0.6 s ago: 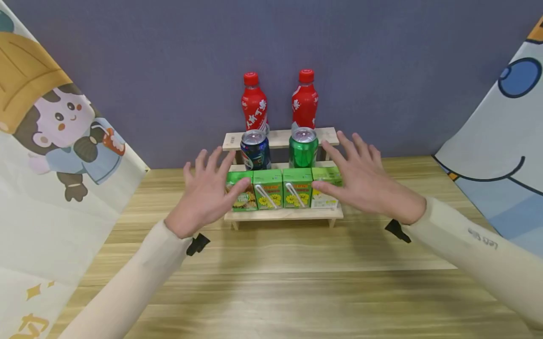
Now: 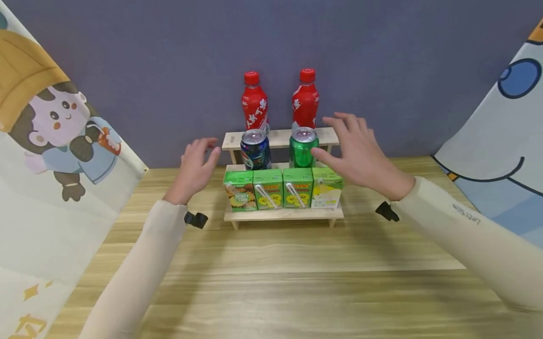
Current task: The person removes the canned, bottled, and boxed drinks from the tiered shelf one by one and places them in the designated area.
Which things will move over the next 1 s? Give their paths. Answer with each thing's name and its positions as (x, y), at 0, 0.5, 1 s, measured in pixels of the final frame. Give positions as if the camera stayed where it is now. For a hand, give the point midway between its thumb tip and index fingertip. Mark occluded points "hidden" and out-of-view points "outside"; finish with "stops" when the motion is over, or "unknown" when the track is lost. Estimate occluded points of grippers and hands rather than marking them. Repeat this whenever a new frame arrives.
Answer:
right hand: (323, 133) (316, 87) (306, 74)

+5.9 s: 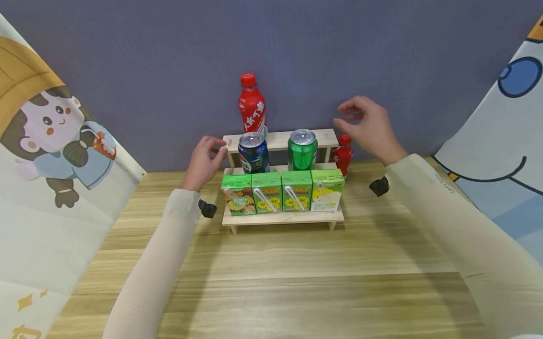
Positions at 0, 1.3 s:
right hand: (341, 115) (252, 85)

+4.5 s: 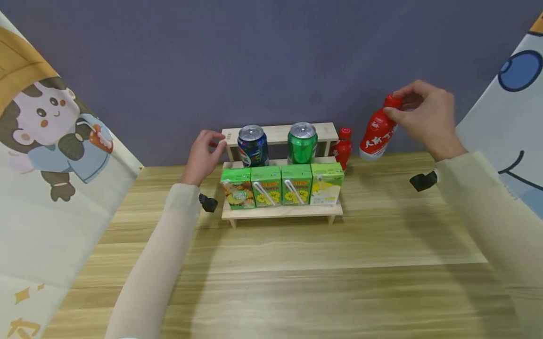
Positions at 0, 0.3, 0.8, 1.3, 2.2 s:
red plastic bottle: (379, 129) (376, 141) (369, 149) (362, 153) (361, 153)
right hand: (394, 102) (388, 116) (380, 128) (373, 133) (372, 129)

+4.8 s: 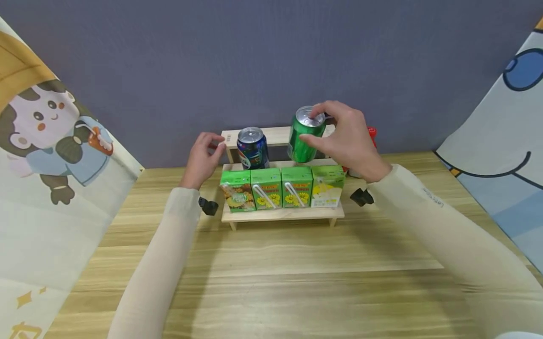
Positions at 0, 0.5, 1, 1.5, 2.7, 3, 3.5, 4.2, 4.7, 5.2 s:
green soda can: (305, 135) (334, 120) (372, 140) (360, 168) (352, 173) (352, 174) (357, 169) stops
right hand: (309, 128) (339, 113) (377, 132) (362, 165) (353, 171) (354, 169) (350, 150) (289, 145) (254, 144) (248, 146)

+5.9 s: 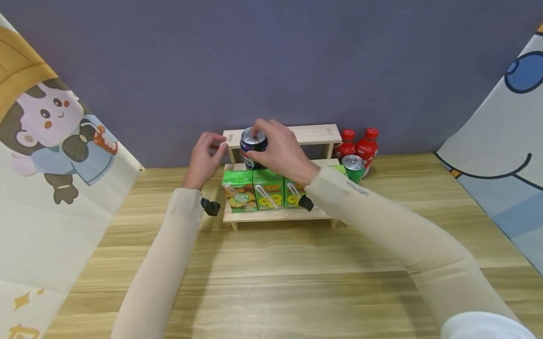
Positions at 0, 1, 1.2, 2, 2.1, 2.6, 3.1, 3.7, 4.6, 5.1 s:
blue Pepsi can: (254, 148) (321, 119) (338, 124) (392, 163) (389, 168) (380, 174) (375, 174) (375, 174) (380, 165) (380, 165)
right hand: (250, 145) (327, 108) (345, 112) (402, 156) (399, 161) (388, 168) (382, 168) (381, 166) (342, 181) (332, 181)

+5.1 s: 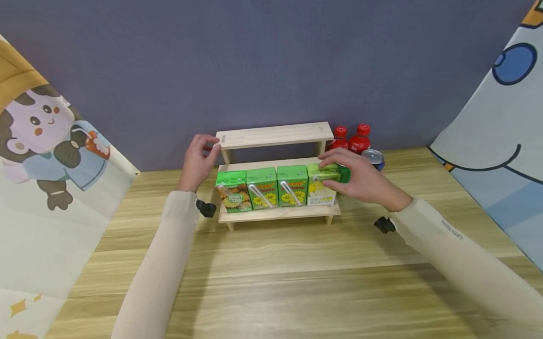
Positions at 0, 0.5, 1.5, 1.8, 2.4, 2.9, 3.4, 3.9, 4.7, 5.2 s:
yellow-green and white drink carton: (322, 186) (322, 185) (357, 197) (356, 198) (351, 192) (349, 189) (348, 189) (349, 178) stops
right hand: (324, 179) (325, 179) (362, 192) (362, 194) (359, 188) (358, 186) (356, 180) (325, 181) (295, 181) (295, 182)

